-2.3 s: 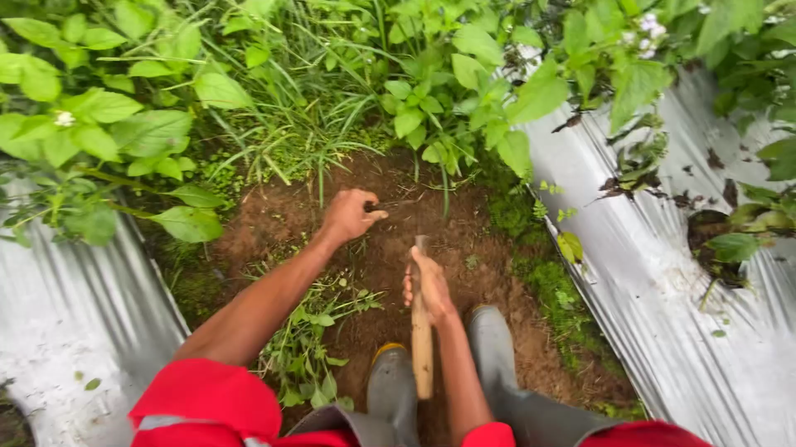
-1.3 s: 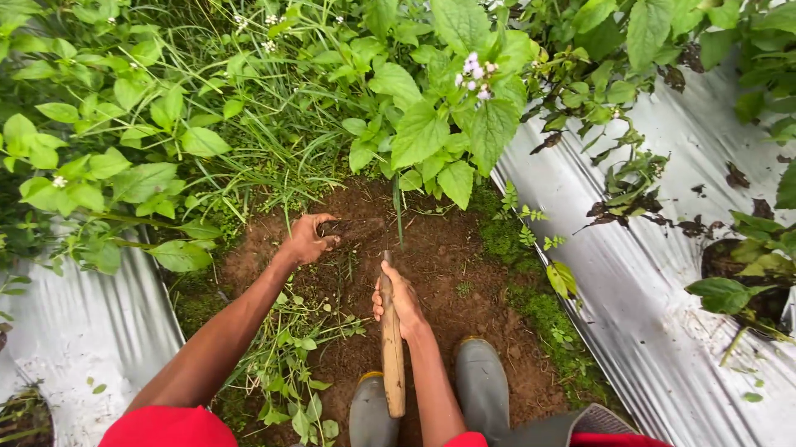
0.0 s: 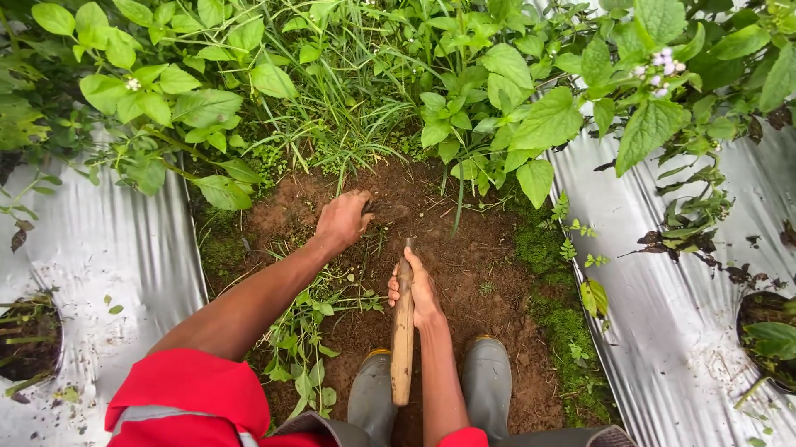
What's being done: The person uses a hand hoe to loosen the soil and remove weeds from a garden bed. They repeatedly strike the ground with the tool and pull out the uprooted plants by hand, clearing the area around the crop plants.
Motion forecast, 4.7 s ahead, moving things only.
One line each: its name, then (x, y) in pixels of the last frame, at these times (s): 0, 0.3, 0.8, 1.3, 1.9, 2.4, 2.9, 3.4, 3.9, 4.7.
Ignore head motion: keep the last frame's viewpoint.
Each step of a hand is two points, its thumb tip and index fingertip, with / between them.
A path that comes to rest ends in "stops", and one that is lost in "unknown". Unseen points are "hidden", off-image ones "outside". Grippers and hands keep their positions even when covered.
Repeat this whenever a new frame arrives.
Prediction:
hand hoe with wooden handle: (405, 283) (405, 283) (402, 279) (384, 273) (376, 276) (379, 275) (381, 275) (381, 275) (382, 275) (389, 273)
left hand: (367, 217)/(367, 199) (359, 209)/(366, 202) (338, 213)/(351, 199) (377, 222)/(347, 187) (369, 217)/(347, 161) (373, 221)/(359, 173) (370, 209)/(361, 179) (347, 189)/(343, 188) (365, 204)/(346, 174) (386, 228)/(385, 189)
right hand: (407, 246)/(394, 272) (404, 247)/(392, 273) (405, 245)/(392, 269) (401, 243)/(379, 259) (391, 249)/(370, 263) (395, 247)/(374, 263) (396, 250)/(375, 264) (393, 247)/(374, 264) (394, 248)/(375, 266) (401, 246)/(382, 263)

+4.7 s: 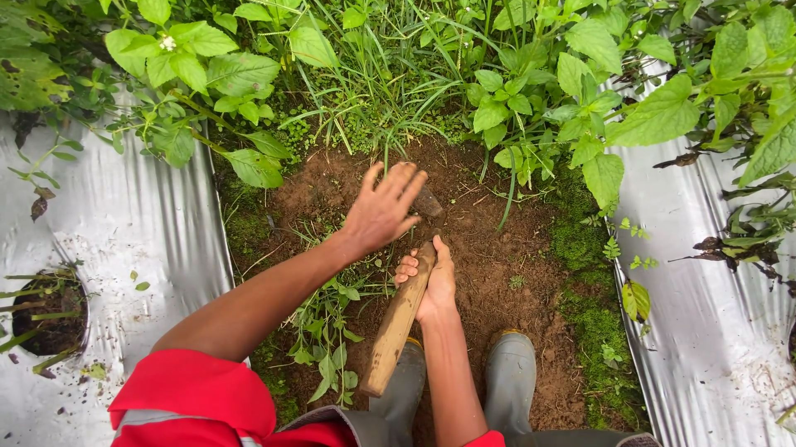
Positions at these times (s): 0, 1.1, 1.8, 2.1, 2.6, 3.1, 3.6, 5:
hand hoe with wooden handle: (422, 264) (435, 268) (518, 259) (529, 253) (516, 241) (517, 226) (506, 205) (529, 203)
tall broad-leaved flowering weed: (719, 99) (719, 99) (719, 99) (699, 70) outside outside (262, 26) (335, 27)
left hand: (422, 218)/(424, 176) (388, 167)/(370, 146) (519, 211)/(529, 200) (552, 159)/(572, 144) (495, 131)/(513, 103) (463, 144)/(471, 101) (453, 150)/(457, 106) (491, 168)/(492, 167)
right hand: (435, 237)/(415, 253) (454, 244)/(432, 256) (530, 235)/(516, 245) (535, 231)/(527, 242) (518, 221)/(510, 229) (519, 209)/(513, 218) (507, 191)/(502, 203) (520, 194)/(520, 209)

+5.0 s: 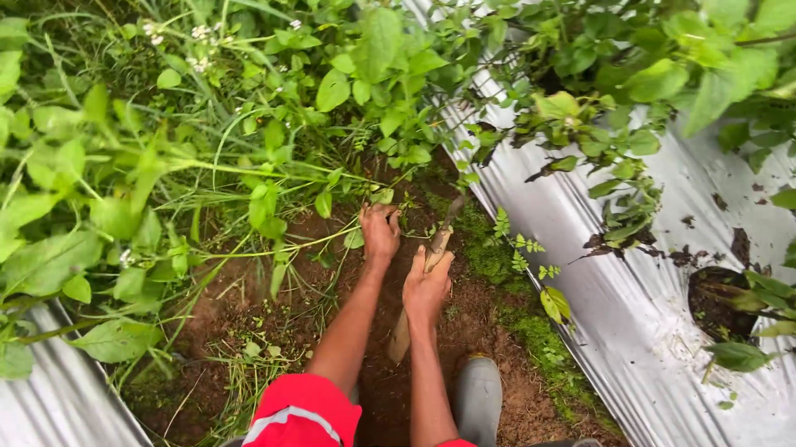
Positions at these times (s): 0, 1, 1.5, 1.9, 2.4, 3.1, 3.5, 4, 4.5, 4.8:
hand hoe with wooden handle: (435, 255) (447, 255) (451, 258) (454, 256) (453, 257) (450, 250) (450, 249) (447, 253) (441, 255) (412, 263)
right hand: (423, 250)/(429, 262) (436, 251)/(440, 255) (438, 252)/(444, 251) (442, 253)/(448, 251) (442, 256)/(443, 260) (437, 255)/(443, 251) (438, 250)/(442, 249) (431, 263)/(440, 258) (431, 267)/(436, 264) (397, 275)/(417, 266)

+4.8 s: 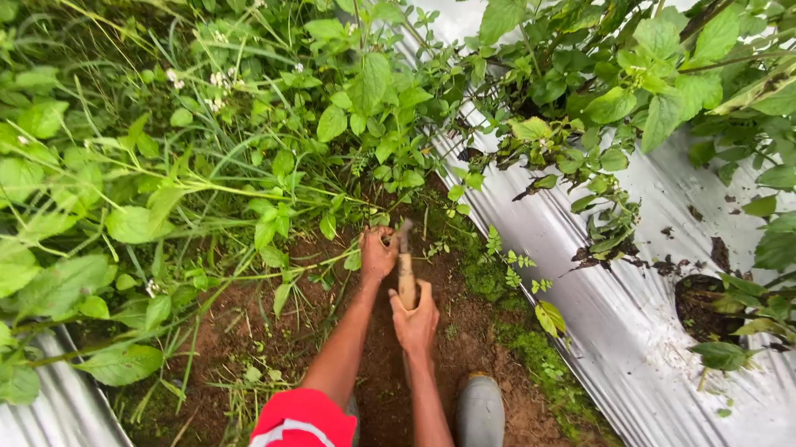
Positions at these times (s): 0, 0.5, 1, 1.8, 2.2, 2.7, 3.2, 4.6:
hand hoe with wooden handle: (407, 279) (420, 282) (432, 276) (432, 280) (436, 279) (444, 282) (440, 275) (439, 292)
long weed stem with sparse leaves: (296, 268) (294, 272) (296, 271) (292, 273) (294, 270) (293, 271) (293, 273) (297, 287)
left hand: (398, 236)/(395, 236) (398, 235)/(397, 237) (394, 237)/(395, 240) (389, 240)/(394, 240) (391, 243)/(395, 242) (391, 240)/(395, 241) (390, 241)/(395, 241) (384, 249)/(390, 248)
right hand: (392, 292)/(412, 283) (406, 282)/(414, 296) (415, 283)/(416, 290) (415, 284)/(414, 296) (419, 284)/(416, 292) (426, 283)/(421, 288) (423, 282)/(421, 287) (429, 287)/(420, 294)

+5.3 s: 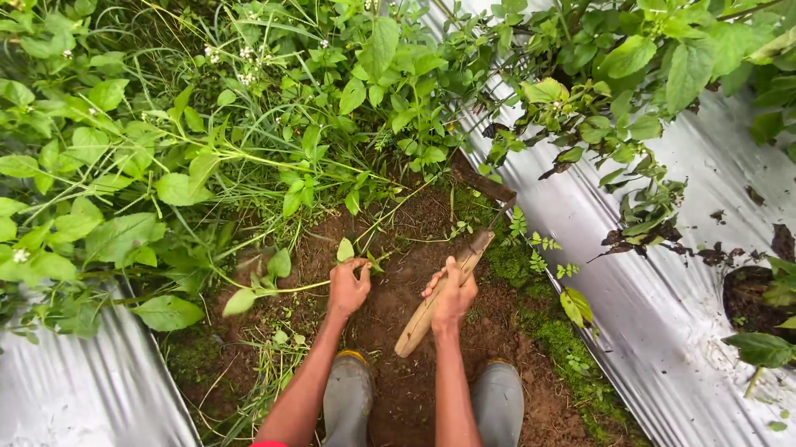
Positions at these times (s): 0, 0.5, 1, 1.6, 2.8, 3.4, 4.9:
hand hoe with wooden handle: (463, 264) (461, 268) (502, 262) (522, 273) (483, 262) (487, 275) (483, 272)
long weed stem with sparse leaves: (296, 288) (274, 301) (299, 297) stops
small round-leaved weed sprig: hidden hidden hidden (488, 269) (438, 255) (432, 256) hidden
left hand: (365, 269)/(372, 264) (353, 302)/(352, 296) (464, 240)/(460, 236) (470, 228)/(469, 216) (443, 244)/(446, 242) (452, 216)/(449, 216) (453, 250)/(448, 282)
right hand: (452, 259)/(445, 269) (452, 261)/(443, 270) (484, 262)/(476, 273) (502, 279)/(494, 285) (464, 265)/(459, 276) (465, 277)/(461, 289) (466, 273)/(464, 284)

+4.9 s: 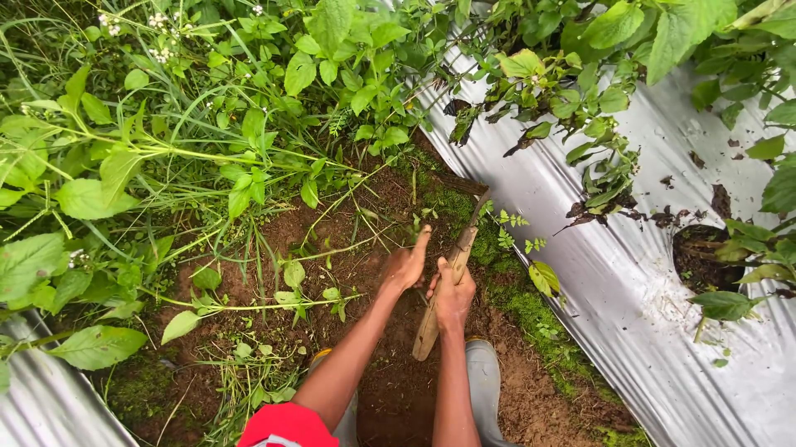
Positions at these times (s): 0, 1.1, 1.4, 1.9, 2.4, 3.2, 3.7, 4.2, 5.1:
hand hoe with wooden handle: (458, 257) (469, 260) (492, 254) (521, 258) (500, 264) (506, 286) (535, 297) (562, 311) (552, 306)
small fern sprig: (486, 209) (486, 209) (486, 209) (486, 209) (491, 206) (474, 211) (445, 234) hidden hidden
small fern sprig: (512, 231) (512, 231) (512, 231) (512, 231) (512, 231) (512, 231) (512, 231) (514, 245) (497, 235)
left hand: (423, 236)/(420, 270) (418, 234)/(423, 240) (469, 225)/(451, 219) (483, 218)/(477, 210) (472, 220)/(480, 209) (473, 220)/(476, 210) (452, 248)/(452, 245) (517, 255)/(501, 239) (505, 250)/(503, 247)
right hand: (441, 260)/(439, 271) (450, 261)/(449, 273) (470, 260)/(465, 272) (498, 265)/(493, 276) (480, 268)/(472, 281) (479, 298)/(472, 305) (518, 301)/(512, 306) (544, 311)/(540, 317) (532, 309)/(528, 315)

